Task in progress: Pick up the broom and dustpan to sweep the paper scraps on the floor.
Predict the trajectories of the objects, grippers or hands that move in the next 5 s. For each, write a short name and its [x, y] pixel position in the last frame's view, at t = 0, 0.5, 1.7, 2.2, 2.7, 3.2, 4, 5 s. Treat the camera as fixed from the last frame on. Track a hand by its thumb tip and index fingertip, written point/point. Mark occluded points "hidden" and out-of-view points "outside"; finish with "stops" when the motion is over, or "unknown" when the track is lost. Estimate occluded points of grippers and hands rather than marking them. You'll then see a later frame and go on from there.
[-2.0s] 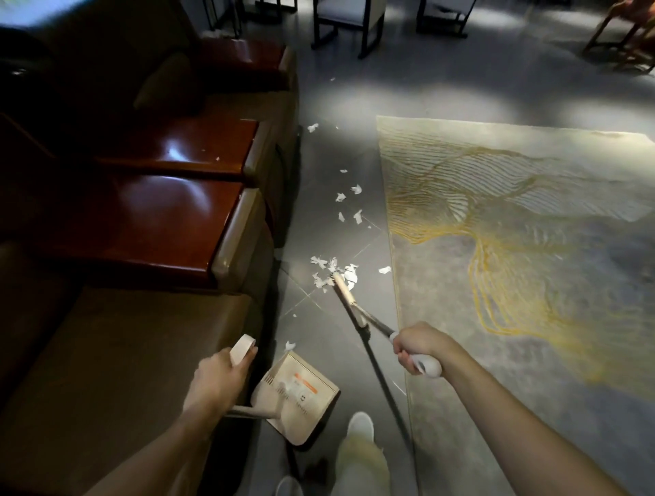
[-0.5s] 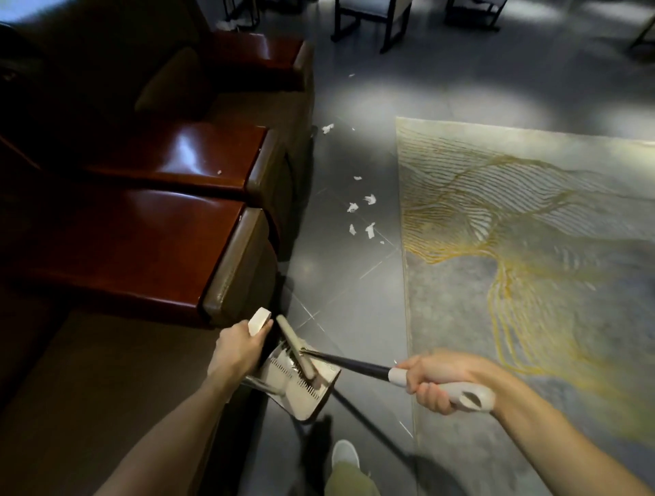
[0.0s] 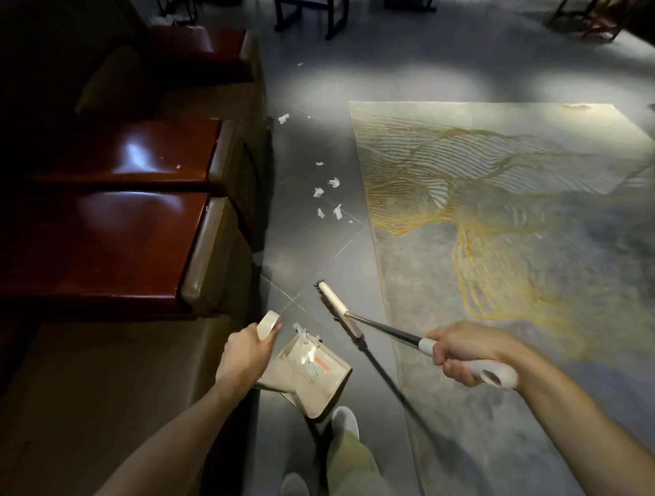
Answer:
long-handled broom with white grip: [387, 329] [382, 353] [372, 151] [356, 216] [331, 253] [338, 189] [353, 258] [350, 138]
beige long-handled dustpan: [302, 376] [333, 362] [326, 192] [319, 279] [314, 315] [320, 243] [343, 322] [332, 185]
pile of white paper scraps: [305, 350] [342, 344] hidden hidden hidden hidden hidden hidden
left hand: [277, 321]/[267, 336] [317, 302]/[307, 315] [288, 169]/[285, 187] [265, 267]/[262, 279] [260, 305]/[259, 317] [270, 247]/[265, 261] [282, 322]/[284, 340] [285, 187]/[286, 198]
right hand: [442, 364]/[425, 352] [406, 390]/[401, 386] [398, 160]/[391, 154] [390, 212]/[375, 215] [362, 246]/[357, 243] [366, 191]/[362, 198] [387, 246]/[378, 251] [381, 147]/[377, 140]

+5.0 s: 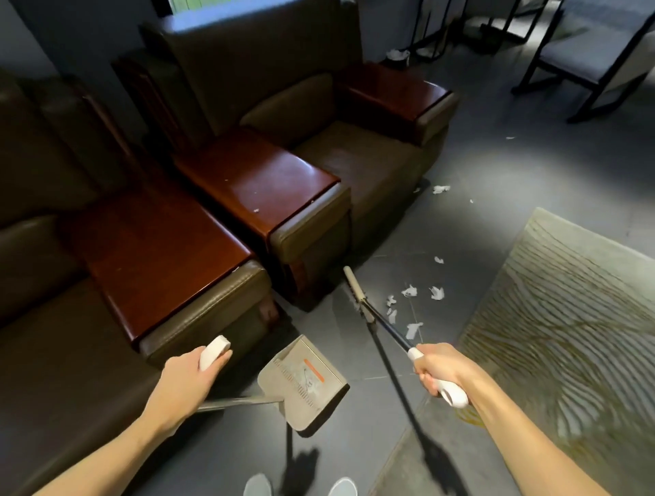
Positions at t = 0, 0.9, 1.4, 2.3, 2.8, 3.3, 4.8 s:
long-handled broom with white grip: [389, 328] [421, 266] [476, 225] [436, 269] [446, 272] [405, 240] [474, 243]
beige long-handled dustpan: [298, 386] [349, 272] [383, 241] [369, 241] [371, 238] [378, 236] [426, 237]
loose bunch of white paper scraps: [412, 308] [412, 308] [412, 308] [399, 301] [403, 300] [358, 296] [390, 296]
left hand: [224, 354]/[218, 366] [328, 238]/[319, 249] [354, 210]/[345, 220] [359, 215]/[356, 220] [364, 207]/[356, 212] [376, 197]/[370, 199] [430, 201]/[422, 205]
right hand: [426, 374]/[422, 366] [445, 318]/[436, 310] [486, 250]/[477, 253] [442, 297]/[440, 303] [442, 296]/[444, 302] [411, 266]/[415, 256] [476, 271]/[468, 271]

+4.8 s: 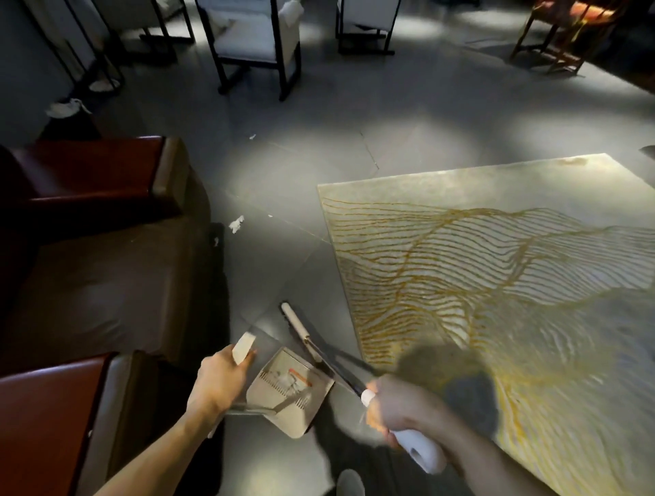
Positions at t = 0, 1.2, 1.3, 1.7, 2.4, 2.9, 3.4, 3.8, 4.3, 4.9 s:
long-handled broom with white grip: [343, 373] [265, 145] [258, 143] [238, 152] [253, 123] [261, 106] [260, 69] [247, 49] [245, 48] [230, 26]
beige long-handled dustpan: [287, 393] [222, 160] [220, 157] [216, 157] [218, 150] [227, 112] [219, 71] [211, 51] [217, 56] [210, 55]
loose bunch of white paper scraps: [285, 385] [238, 245] [236, 244] [232, 245] [239, 232] [249, 195] [236, 156] [227, 135] [230, 139] [224, 136]
crumpled white paper scrap: [236, 224] [236, 224] [236, 224] [216, 148] hidden hidden hidden hidden hidden hidden
small white paper scrap: [253, 136] [253, 136] [253, 136] [253, 136] [253, 136] [253, 136] [253, 136] [244, 104] [229, 44] hidden
left hand: [253, 345]/[248, 353] [193, 147]/[195, 160] [190, 148]/[193, 161] [180, 144]/[183, 154] [193, 138]/[193, 147] [202, 101]/[203, 109] [198, 63]/[200, 66] [194, 43]/[195, 48] [200, 43]/[198, 49] [191, 41]/[188, 51]
right hand: [376, 418]/[367, 419] [279, 152]/[278, 158] [272, 149]/[272, 155] [257, 160]/[257, 165] [278, 120]/[272, 126] [277, 111]/[274, 116] [272, 74]/[269, 76] [259, 54]/[256, 55] [252, 49]/[253, 54] [243, 23]/[242, 26]

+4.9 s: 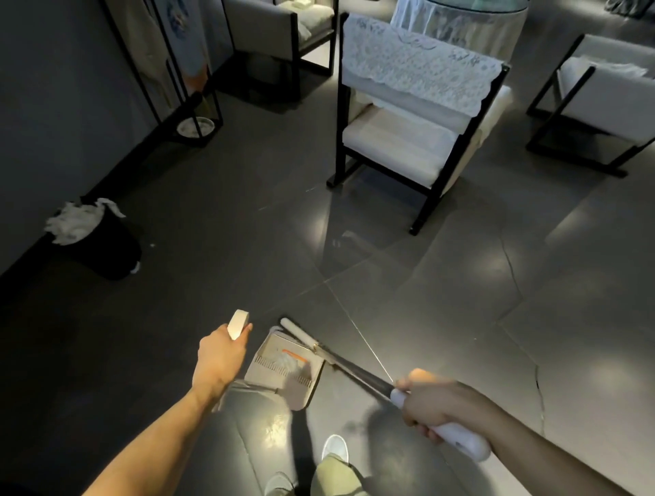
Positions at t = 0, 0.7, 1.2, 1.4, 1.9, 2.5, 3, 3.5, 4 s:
long-handled broom with white grip: [360, 374] [281, 391] [234, 259] [209, 205] [148, 157] [119, 159] [115, 177] [130, 149] [145, 146]
beige long-handled dustpan: [281, 370] [205, 393] [156, 294] [148, 250] [110, 219] [86, 213] [82, 212] [94, 202] [106, 182]
loose bunch of white paper scraps: [285, 363] [210, 384] [156, 288] [148, 245] [111, 214] [82, 210] [79, 209] [94, 198] [106, 178]
left hand: [246, 322]/[234, 334] [162, 333]/[157, 350] [102, 265]/[106, 282] [98, 226]/[104, 241] [57, 208]/[64, 221] [23, 207]/[34, 222] [17, 213]/[30, 227] [38, 196]/[52, 210] [64, 178]/[69, 188]
right hand: [405, 403]/[400, 411] [321, 406]/[327, 414] [277, 261]/[271, 271] [241, 208]/[241, 216] [175, 168]/[172, 168] [148, 150]/[150, 156] [141, 167]/[147, 175] [163, 130]/[163, 142] [169, 148]/[174, 155]

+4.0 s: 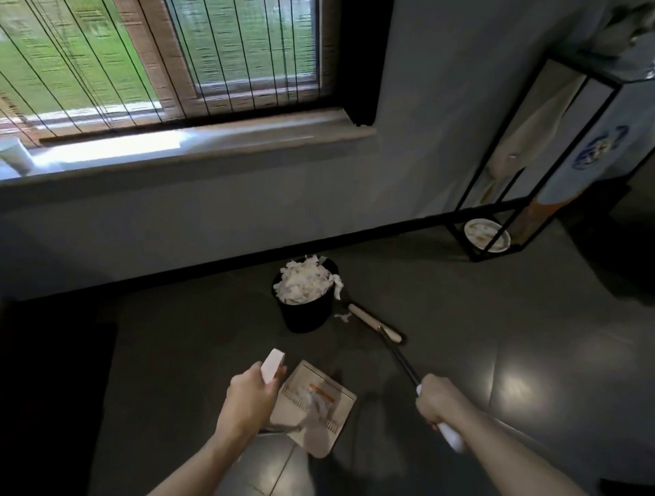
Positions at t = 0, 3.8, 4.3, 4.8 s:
long-handled broom with white grip: [403, 362] outside outside outside
beige long-handled dustpan: [309, 409] outside [182, 462] [152, 363]
loose bunch of white paper scraps: [314, 402] outside [189, 460] [156, 361]
left hand: [278, 365]/[272, 378] outside unknown
right hand: [429, 407]/[426, 409] outside outside outside

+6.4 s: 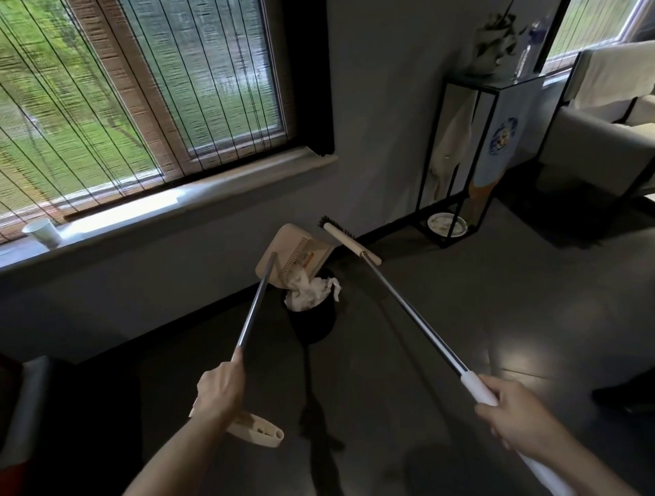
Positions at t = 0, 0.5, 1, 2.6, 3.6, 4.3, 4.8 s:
long-handled broom with white grip: [416, 317] [412, 314] [410, 318] [281, 275] [187, 209] [183, 204] [188, 206]
beige long-handled dustpan: [289, 259] [271, 258] [265, 249] [142, 335] [173, 249] [173, 232] [171, 230]
loose bunch of white paper scraps: [299, 278] [307, 290] stops
left hand: [231, 373]/[237, 337] [242, 372]/[224, 345] [241, 370]/[225, 350] [98, 263]/[93, 297] [153, 223]/[156, 223] [169, 199]/[179, 195] [168, 206]/[181, 195]
right hand: [486, 414]/[466, 400] [477, 405]/[461, 396] [472, 405]/[455, 391] [280, 233]/[286, 252] [187, 196]/[192, 196] [182, 184]/[189, 183] [192, 190]/[200, 185]

